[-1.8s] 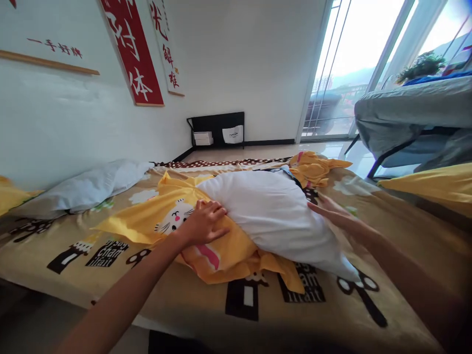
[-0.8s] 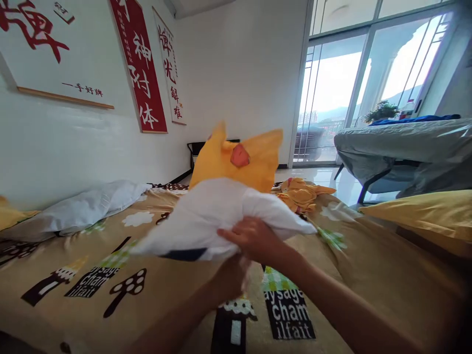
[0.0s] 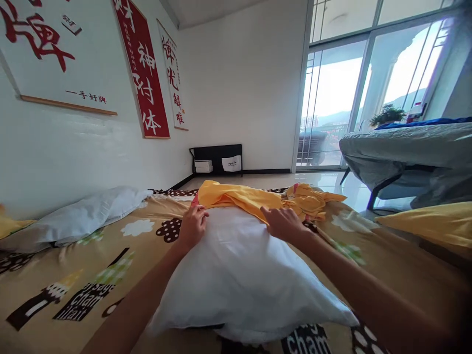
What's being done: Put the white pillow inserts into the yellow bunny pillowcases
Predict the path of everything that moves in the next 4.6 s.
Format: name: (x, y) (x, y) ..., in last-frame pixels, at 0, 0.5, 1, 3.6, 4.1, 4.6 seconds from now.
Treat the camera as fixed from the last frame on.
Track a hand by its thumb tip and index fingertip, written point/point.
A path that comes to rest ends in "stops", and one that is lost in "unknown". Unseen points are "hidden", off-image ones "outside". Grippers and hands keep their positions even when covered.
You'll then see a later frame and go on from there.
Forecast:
white pillow insert: (240, 275) (240, 275) (240, 275) (236, 272) (248, 242) (245, 294)
yellow bunny pillowcase: (240, 199) (240, 197) (242, 197) (237, 221) stops
left hand: (203, 219)/(209, 218) (192, 216)/(201, 211) (194, 217)/(203, 210) unknown
right hand: (269, 224)/(263, 217) (279, 211)/(277, 218) (294, 189)/(290, 195) (279, 268)/(265, 255) (260, 210)/(258, 215) unknown

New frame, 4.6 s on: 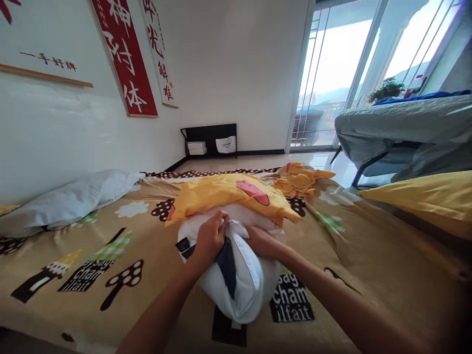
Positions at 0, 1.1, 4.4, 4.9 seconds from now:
white pillow insert: (235, 258) (233, 255) (246, 242) (248, 249)
left hand: (227, 217)/(226, 220) (224, 211)/(225, 216) (197, 224)/(195, 235) (202, 247)/(201, 251)

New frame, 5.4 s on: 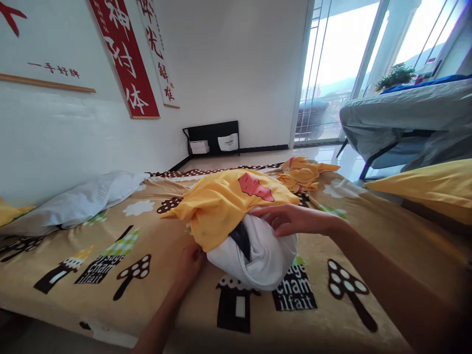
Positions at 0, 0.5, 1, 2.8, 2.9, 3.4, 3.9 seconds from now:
white pillow insert: (253, 251) (254, 253) (234, 250) hidden (218, 217) (222, 211) (239, 211)
yellow bunny pillowcase: (225, 202) (224, 198) (218, 194) (224, 149) (236, 169) (232, 167) (253, 178)
left hand: (202, 255)/(199, 262) (253, 217)/(262, 202) (232, 200)/(235, 198) (181, 171)/(182, 163) (181, 182)/(186, 178) (175, 191)/(180, 181) (194, 184)/(203, 165)
right hand: (270, 235)/(250, 213) (264, 237)/(255, 221) (228, 236)/(220, 230) unknown

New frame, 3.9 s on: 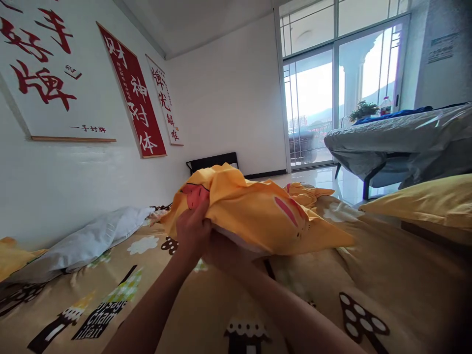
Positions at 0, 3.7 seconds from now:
white pillow insert: (240, 242) (225, 205)
yellow bunny pillowcase: (247, 211) (251, 238)
left hand: (198, 219)/(205, 203) (181, 204)/(181, 206)
right hand: (205, 248)/(197, 239) (304, 180)/(297, 172)

